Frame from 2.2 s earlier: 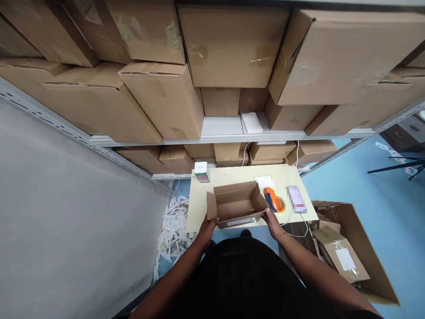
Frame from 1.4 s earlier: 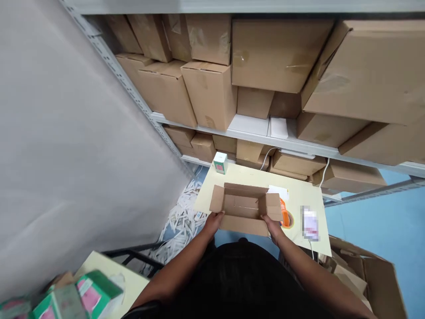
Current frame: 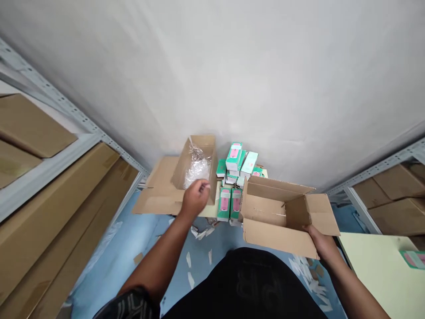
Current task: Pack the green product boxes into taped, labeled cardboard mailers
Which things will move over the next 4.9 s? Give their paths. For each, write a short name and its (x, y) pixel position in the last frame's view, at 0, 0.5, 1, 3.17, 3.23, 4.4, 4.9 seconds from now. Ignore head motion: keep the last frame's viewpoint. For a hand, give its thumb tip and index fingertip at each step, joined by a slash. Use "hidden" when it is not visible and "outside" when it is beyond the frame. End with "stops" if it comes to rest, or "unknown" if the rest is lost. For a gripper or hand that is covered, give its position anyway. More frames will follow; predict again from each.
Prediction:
small cardboard mailer box: (282, 215) (264, 212) (259, 210) (252, 211) (254, 211) outside outside
clear plastic cushioning: hidden hidden (196, 164) (243, 205) (247, 205) (381, 271) (412, 282)
left hand: (209, 188)/(211, 184) (204, 181)/(206, 175) (193, 170)/(195, 170) (229, 215)/(234, 206) (223, 208)/(222, 194) unknown
right hand: (305, 224)/(305, 219) (286, 216)/(287, 214) (283, 214)/(284, 212) (277, 223)/(276, 220) (281, 225)/(280, 221) outside outside

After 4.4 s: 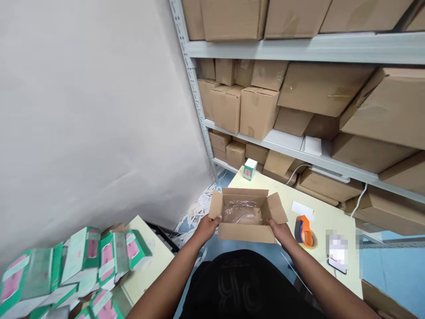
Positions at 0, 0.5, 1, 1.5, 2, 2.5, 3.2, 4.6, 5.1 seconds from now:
small cardboard mailer box: (246, 215) (256, 197) (256, 193) (256, 194) (256, 194) (256, 194) (256, 200) outside outside
green product box: (250, 169) (250, 169) (250, 166) (246, 160) (260, 191) (257, 200) (257, 201) outside outside
clear plastic cushioning: (242, 212) (254, 198) (254, 196) (254, 196) hidden hidden hidden hidden hidden
right hand: (269, 219)/(269, 212) (273, 211)/(279, 209) (276, 211)/(278, 213) (301, 226)/(304, 228) (277, 193)/(274, 195) (271, 203)/(273, 205) (273, 213)/(271, 217) outside outside

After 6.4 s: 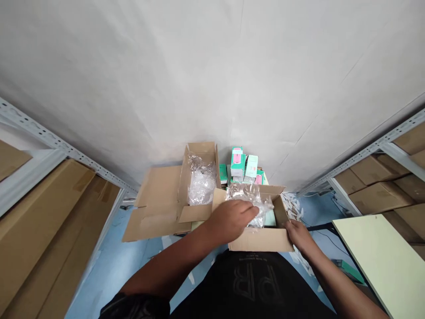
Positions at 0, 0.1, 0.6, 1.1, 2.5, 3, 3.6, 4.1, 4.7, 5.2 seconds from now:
small cardboard mailer box: (258, 222) (257, 221) (266, 228) (348, 245) outside (423, 257) outside (422, 253) outside outside
green product box: (266, 217) (266, 219) (268, 227) (344, 241) outside outside hidden hidden hidden hidden
clear plastic cushioning: (248, 200) (252, 203) (281, 228) (372, 241) outside outside outside hidden hidden hidden
left hand: (244, 214)/(252, 213) (253, 218)/(259, 219) (275, 222)/(275, 222) (330, 223)/(331, 209) (399, 236)/(407, 235) (403, 235)/(408, 235) (422, 232)/outside (407, 239)/(416, 244) (407, 241)/(410, 246) outside/(424, 240)
right hand: (285, 222)/(285, 231) (285, 224)/(285, 232) (297, 241)/(296, 250) (368, 267)/(365, 275) outside outside outside outside outside outside

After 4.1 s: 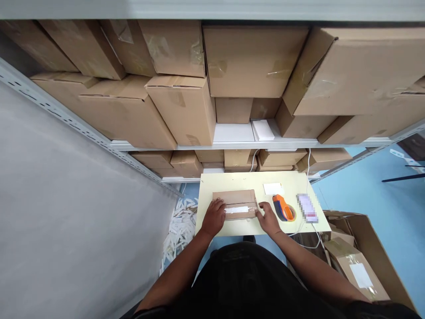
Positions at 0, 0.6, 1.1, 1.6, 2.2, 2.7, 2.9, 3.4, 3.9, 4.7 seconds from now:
orange and blue tape dispenser: (284, 208) (278, 204) (241, 202) (233, 203) (236, 204) (236, 203) (236, 203) (235, 203) (237, 203) (266, 202)
left hand: (224, 212)/(229, 205) (226, 211)/(230, 208) (218, 193)/(226, 200) (218, 201)/(220, 204) (207, 207)/(210, 208) (213, 208)/(216, 207) (214, 209)/(215, 209) (225, 219)/(220, 202) (228, 219)/(220, 201) (228, 219)/(222, 200)
right hand: (260, 210)/(261, 206) (282, 207)/(284, 212) (244, 195)/(253, 205) (233, 196)/(242, 205) (235, 197)/(244, 205) (234, 195)/(242, 202) (234, 196)/(241, 202) (233, 196)/(241, 201) (236, 195)/(244, 200) (265, 195)/(272, 199)

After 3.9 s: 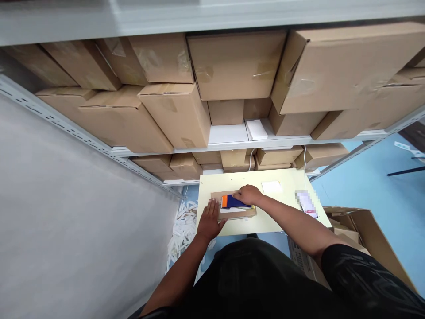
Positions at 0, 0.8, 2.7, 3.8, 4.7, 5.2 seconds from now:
small cardboard mailer box: (232, 206) (237, 203) (239, 209) (238, 188) (238, 188) (231, 189)
orange and blue tape dispenser: (235, 202) (268, 199) (273, 203) (282, 203) (267, 216) (259, 223)
left hand: (225, 218)/(218, 201) (226, 218)/(220, 200) (227, 227)/(219, 207) (280, 189)/(271, 195) (259, 193)/(259, 191) (256, 191)/(253, 187)
right hand: (232, 194)/(241, 199) (262, 193)/(269, 197) (271, 207)/(274, 205) (284, 202)/(286, 214) unknown

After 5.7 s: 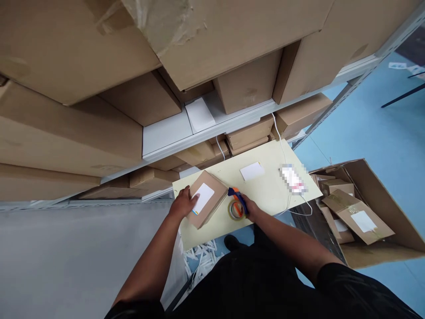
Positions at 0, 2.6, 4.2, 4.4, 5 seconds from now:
small cardboard mailer box: (205, 198) (196, 203) (199, 203) (197, 207) (197, 207)
orange and blue tape dispenser: (237, 203) hidden (235, 209) (233, 198) (238, 224)
left hand: (198, 194)/(189, 187) (211, 228)/(209, 208) (227, 219)/(215, 203) (212, 220)/(201, 201) (212, 218)/(197, 201)

